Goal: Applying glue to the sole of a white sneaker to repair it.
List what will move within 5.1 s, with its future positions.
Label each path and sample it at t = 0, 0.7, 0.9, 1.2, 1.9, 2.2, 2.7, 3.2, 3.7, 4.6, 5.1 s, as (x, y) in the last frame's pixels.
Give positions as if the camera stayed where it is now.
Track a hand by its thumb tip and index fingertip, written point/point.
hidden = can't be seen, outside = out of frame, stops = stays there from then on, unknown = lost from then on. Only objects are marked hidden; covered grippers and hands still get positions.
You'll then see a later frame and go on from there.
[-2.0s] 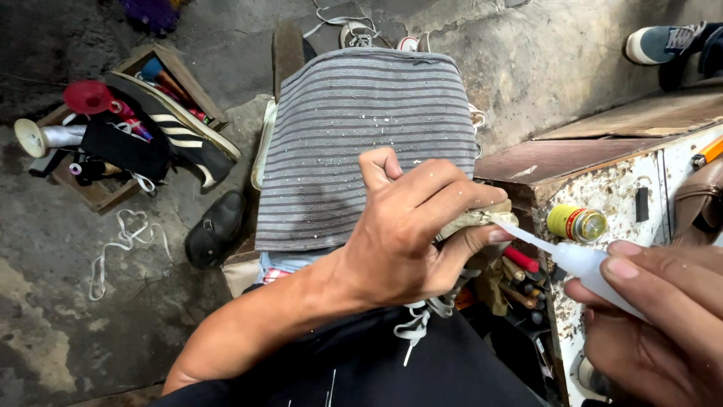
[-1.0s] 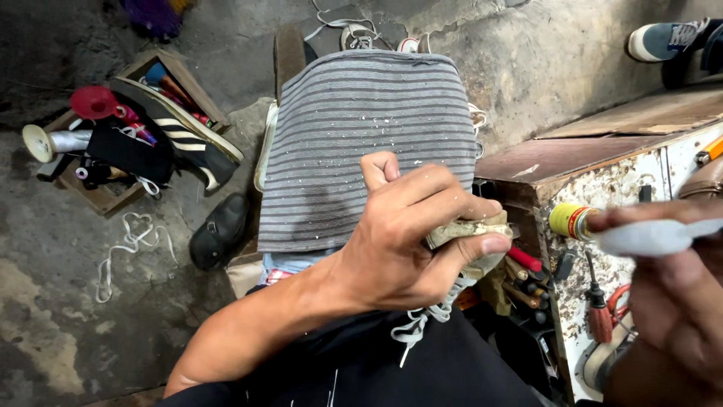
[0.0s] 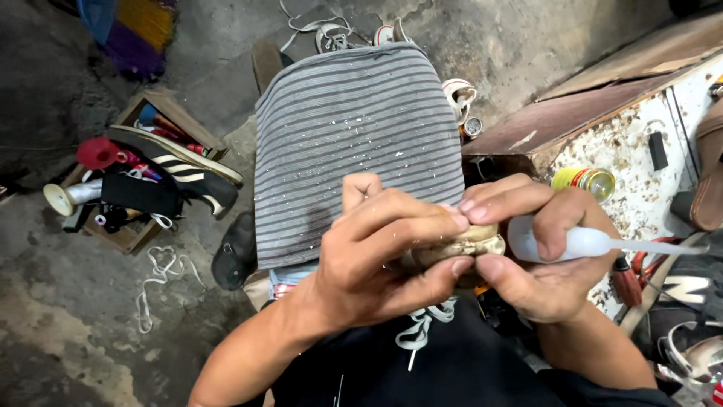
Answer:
white sneaker with navy swoosh: (458, 249) (465, 248) (465, 248) (465, 250) (479, 255) (473, 256) (504, 237) (481, 178) (493, 184) (504, 177) (482, 176)
white plastic glue bottle: (567, 242) (567, 240) (567, 242) (570, 245) (575, 248) (570, 250) (652, 244) (606, 182) (607, 193) (613, 189) (607, 188)
left hand: (468, 261)/(459, 229) (470, 247)/(464, 233) (470, 247)/(463, 233) (469, 252)/(465, 235) (478, 261)/(470, 234) (466, 263)/(459, 235) (509, 240)/(503, 212) (476, 180)/(479, 159) (489, 184)/(491, 164) (488, 190)/(493, 172) (485, 187)/(439, 121)
right hand: (485, 257)/(542, 248) (489, 250)/(541, 246) (488, 249)/(539, 248) (489, 254)/(539, 250) (500, 260)/(542, 251) (490, 261)/(538, 258) (533, 245)/(598, 248) (500, 183)/(559, 197) (502, 188)/(560, 203) (513, 181)/(571, 197) (506, 180)/(563, 196)

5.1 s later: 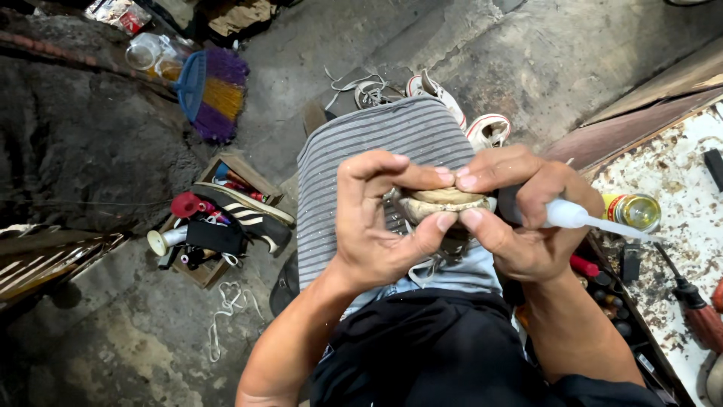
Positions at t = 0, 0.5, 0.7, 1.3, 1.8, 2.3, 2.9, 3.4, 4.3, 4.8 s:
white sneaker with navy swoosh: (446, 208) (447, 206) (444, 207) (442, 206) (453, 208) (504, 225) (434, 204) (384, 204) (354, 206) (347, 210)
white plastic glue bottle: (559, 213) (570, 209) (569, 209) (565, 209) (590, 212) (663, 206) (560, 200) (512, 167) (489, 190) (464, 206)
left hand: (449, 217)/(401, 168) (400, 207)/(401, 149) (398, 205)/(401, 152) (383, 182)/(360, 148) (474, 234)/(415, 161) (525, 253)/(475, 193) (409, 228)/(374, 194) (401, 227)/(342, 184) (380, 216)/(323, 182) (379, 215)/(321, 184)
right hand: (471, 210)/(523, 222) (480, 201)/(537, 212) (476, 202)/(535, 213) (475, 203)/(534, 214) (496, 214)/(551, 217) (586, 233)/(617, 216) (469, 237)/(535, 220) (516, 186)/(498, 144) (481, 199)/(491, 174) (480, 216)/(462, 200)

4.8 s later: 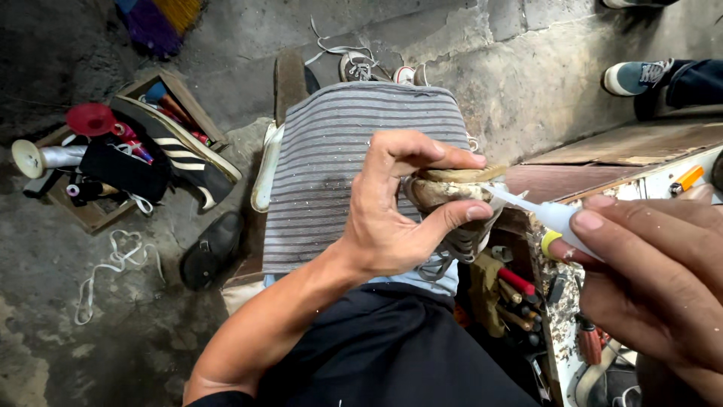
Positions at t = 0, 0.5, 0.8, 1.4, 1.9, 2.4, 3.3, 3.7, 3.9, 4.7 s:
white sneaker with navy swoosh: (454, 196) (458, 198) (463, 196) (515, 208) (550, 219) (563, 213) (565, 212) (556, 209) (554, 209) (586, 210)
white plastic glue bottle: (571, 224) (571, 225) (657, 217) (581, 208) (617, 233) (627, 237) (634, 234) (633, 242) (637, 244) (659, 238)
left hand: (488, 212)/(434, 158) (490, 211)/(438, 161) (485, 204)/(442, 172) (529, 220)/(489, 212) (569, 237)/(534, 235) (587, 244)/(558, 243) (588, 244)/(560, 243) (579, 255)/(546, 262) (565, 257)/(530, 273) (605, 238)/(578, 241)
right hand: (576, 237)/(585, 219) (602, 226)/(595, 221) (634, 217)/(660, 193) (507, 238)/(564, 211) (546, 252)/(587, 236) (562, 260)/(598, 242) (578, 256)/(601, 240) (579, 262)/(598, 248) (587, 265)/(599, 251) (576, 257)/(626, 243)

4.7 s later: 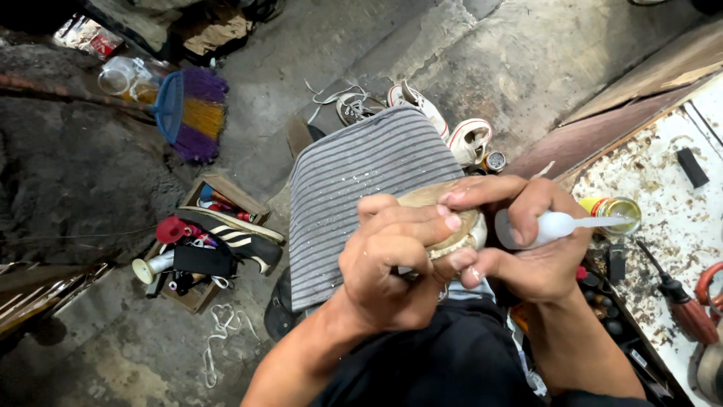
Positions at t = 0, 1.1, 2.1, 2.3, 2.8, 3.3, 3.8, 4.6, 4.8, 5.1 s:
white sneaker with navy swoosh: (452, 224) (467, 228) (504, 229) (505, 230) (495, 227) (486, 223) (437, 239) (402, 235) (385, 243) (402, 218)
white plastic glue bottle: (546, 226) (589, 252) (639, 251) (637, 255) (618, 263) (622, 249) (550, 225) (537, 214) (530, 216) (569, 228)
left hand: (470, 248)/(426, 264) (476, 254)/(458, 220) (509, 260)/(497, 223) (507, 248)/(499, 234) (489, 243)/(481, 237) (480, 237)/(469, 231) (468, 269)/(440, 218) (326, 254)/(315, 230) (253, 245)/(251, 226) (244, 215)/(246, 199)
right hand: (467, 268)/(522, 238) (492, 226)/(546, 258) (532, 221)/(590, 259) (532, 227)/(594, 262) (527, 239)/(572, 266) (524, 233)/(569, 252) (463, 241)/(524, 233) (483, 223)/(525, 218) (493, 273)/(518, 219) (499, 268)/(557, 227)

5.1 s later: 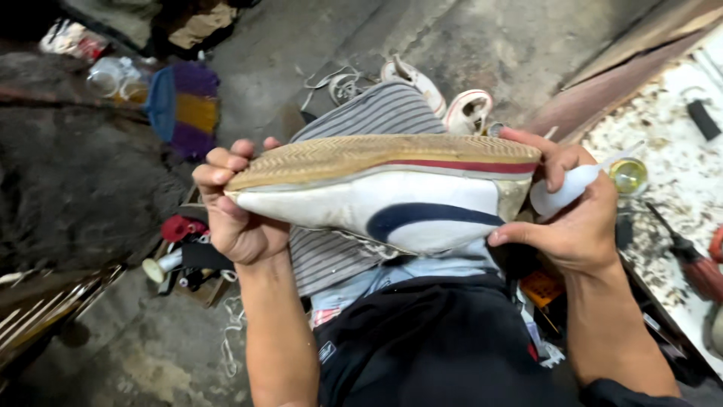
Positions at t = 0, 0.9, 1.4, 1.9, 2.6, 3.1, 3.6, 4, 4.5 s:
white sneaker with navy swoosh: (390, 192) (399, 181) (403, 181) (387, 174) (365, 163) (357, 165) (354, 168) (351, 169) (353, 181)
white plastic glue bottle: (567, 189) (598, 199) (586, 203) (516, 173) (519, 176) (492, 160) (475, 161) (505, 155) (459, 131)
left hand: (226, 202)/(228, 186) (252, 178)/(250, 162) (271, 171)/(281, 153) (345, 176)/(319, 151) (440, 175)/(428, 142) (433, 176)/(421, 139) (431, 178)/(417, 142) (429, 176)/(412, 142) (388, 218)/(363, 207)
right hand: (496, 237)/(554, 189) (506, 217)/(567, 197) (485, 220)/(556, 198) (453, 184)/(502, 173) (506, 188)/(507, 156) (480, 165)/(482, 147) (473, 161)/(467, 149) (503, 158)/(501, 140) (422, 155)/(445, 144)

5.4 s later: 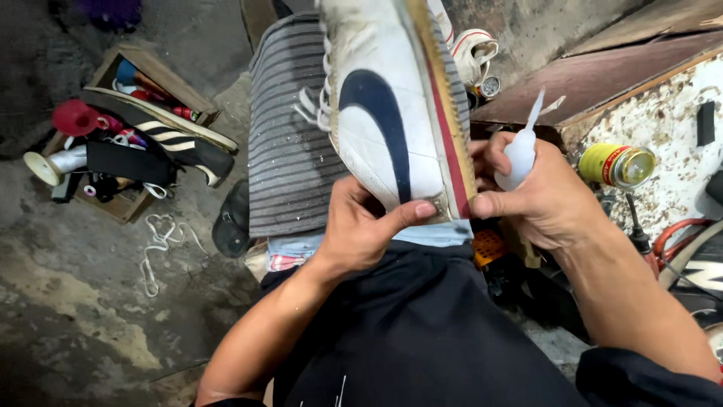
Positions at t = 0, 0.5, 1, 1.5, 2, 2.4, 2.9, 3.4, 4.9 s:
white sneaker with navy swoosh: (390, 107) (395, 109) (386, 119) (388, 107) (385, 99) (385, 104) (383, 119) (385, 121) (482, 255)
white plastic glue bottle: (519, 156) (549, 175) (553, 212) (555, 216) (563, 213) (573, 222) (603, 256) (606, 257) (719, 286)
left hand: (430, 205)/(423, 199) (435, 223)/(421, 221) (436, 264)/(426, 258) (433, 272)/(425, 259) (435, 268)/(420, 260) (439, 275)/(433, 254) (461, 342)/(413, 356) (464, 346)/(426, 341) (469, 298)/(481, 190)
right hand: (472, 206)/(506, 174) (474, 232)/(527, 202) (474, 268)/(534, 233) (472, 271)/(534, 239) (471, 268)/(540, 239) (481, 275)/(547, 244) (488, 322)/(578, 279) (487, 320)/(578, 281) (524, 306)/(652, 302)

